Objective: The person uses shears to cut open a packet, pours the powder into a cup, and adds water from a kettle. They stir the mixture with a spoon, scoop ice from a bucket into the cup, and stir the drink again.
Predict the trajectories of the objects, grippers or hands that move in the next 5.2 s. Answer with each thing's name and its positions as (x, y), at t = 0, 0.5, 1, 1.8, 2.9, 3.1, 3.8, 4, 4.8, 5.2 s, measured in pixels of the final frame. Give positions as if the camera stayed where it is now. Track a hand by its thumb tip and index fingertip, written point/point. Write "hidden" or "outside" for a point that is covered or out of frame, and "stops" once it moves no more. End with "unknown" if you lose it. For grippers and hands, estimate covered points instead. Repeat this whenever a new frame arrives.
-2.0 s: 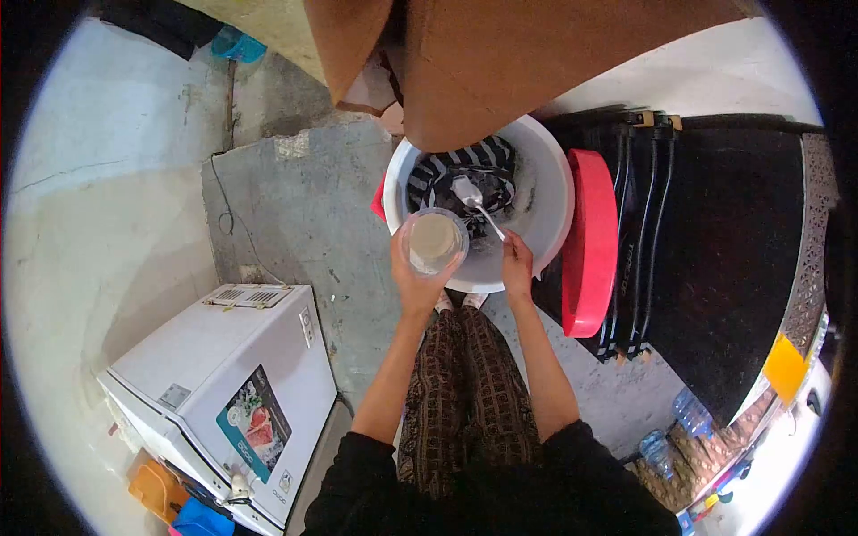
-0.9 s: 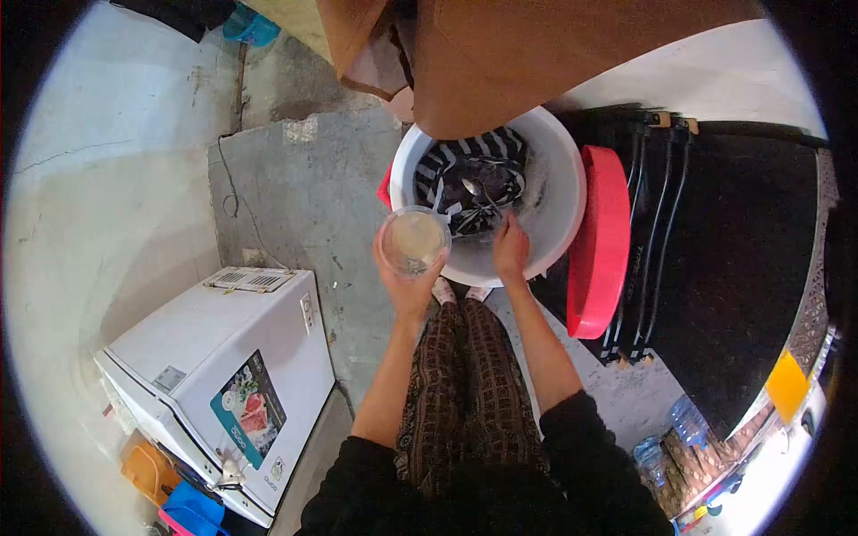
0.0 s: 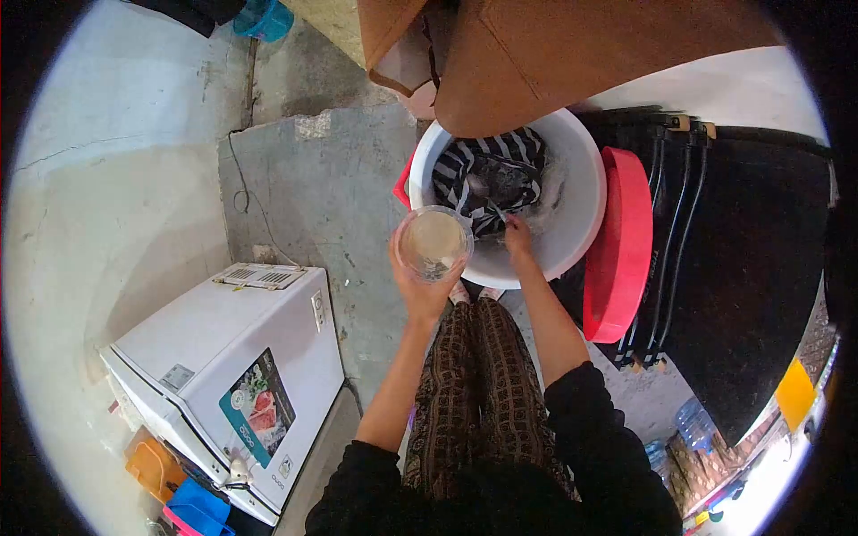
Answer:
clear plastic cup of pale drink: (434, 244) (452, 220) (469, 208) (417, 247) (432, 251) (435, 251) (456, 227) (468, 226) (429, 259) (435, 256)
long metal spoon: (493, 205) (520, 208) (535, 219) (522, 199) (492, 195) (500, 199) (529, 231) (513, 242) (498, 204) (495, 199)
left hand: (467, 257)/(407, 220) (482, 235)/(426, 202) (498, 222)/(445, 186) (447, 257)/(391, 226) (458, 266)/(403, 229) (462, 266)/(407, 228) (481, 243)/(433, 208) (493, 242)/(444, 205) (457, 269)/(401, 240) (462, 270)/(408, 237)
right hand: (505, 218)/(504, 214) (546, 240)/(541, 232) (564, 263)/(559, 250) (515, 218)/(527, 206) (504, 222)/(501, 211) (511, 224)/(508, 213) (562, 272)/(556, 256) (552, 284)/(546, 266) (504, 216)/(506, 204) (507, 217)/(505, 210)

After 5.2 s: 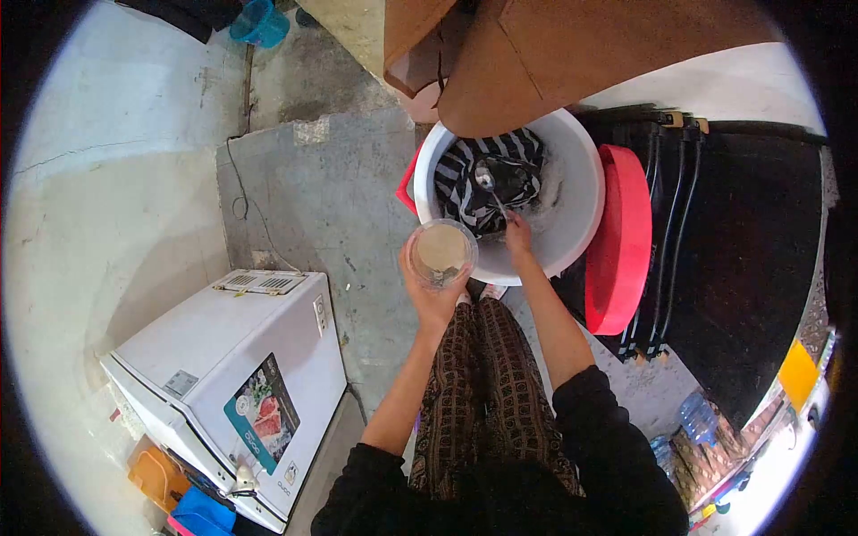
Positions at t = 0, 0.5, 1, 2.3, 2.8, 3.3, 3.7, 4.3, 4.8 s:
clear plastic cup of pale drink: (442, 253) (448, 237) (447, 252) (470, 235) (527, 276) (674, 488) (714, 507) (774, 442) (797, 405)
long metal spoon: (496, 198) (521, 206) (502, 165) (538, 200) (600, 323) (703, 519) (723, 524) hidden hidden
left hand: (469, 266)/(416, 235) (480, 251)/(422, 216) (477, 265)/(420, 231) (497, 250)/(444, 215) (563, 309)/(507, 244) (648, 522)/(712, 470) (696, 524)/(739, 500) (764, 461)/(792, 433) unknown
right hand: (508, 216)/(506, 209) (531, 224)/(532, 214) (506, 178)/(510, 170) (567, 230)/(560, 218) (631, 385)/(634, 363) outside/(682, 530) outside/(708, 532) (777, 458)/(774, 458) unknown

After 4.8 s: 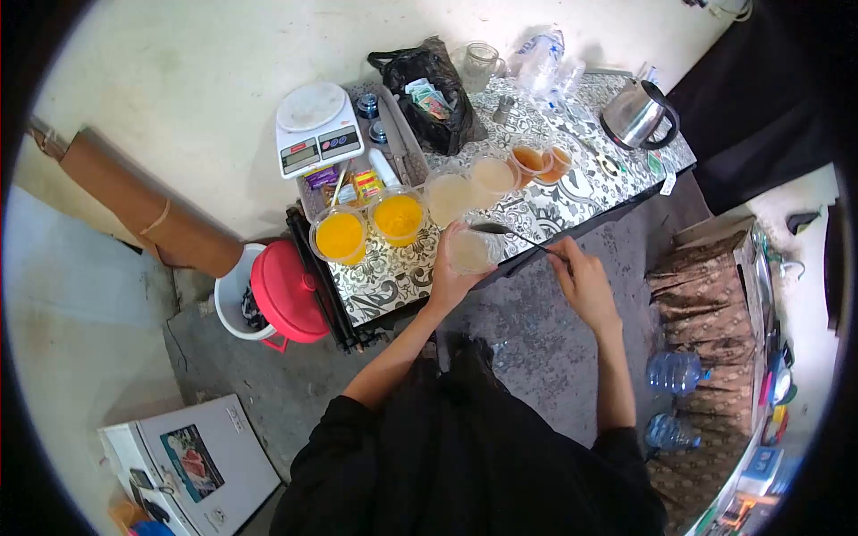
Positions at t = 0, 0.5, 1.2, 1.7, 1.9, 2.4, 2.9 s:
long metal spoon: (517, 237) (494, 244) (513, 226) (538, 242) (576, 244) (660, 220) (632, 165)
left hand: (494, 267)/(456, 220) (476, 265)/(455, 234) (480, 264)/(455, 229) (478, 272)/(443, 238) (474, 295)/(450, 275) (637, 243)/(635, 228) (629, 168)/(628, 154)
right hand: (557, 255)/(554, 247) (514, 244)/(512, 246) (544, 234)/(540, 231) (563, 263)/(559, 265) (592, 265)/(586, 271) (665, 246)/(663, 248) (639, 187)/(640, 180)

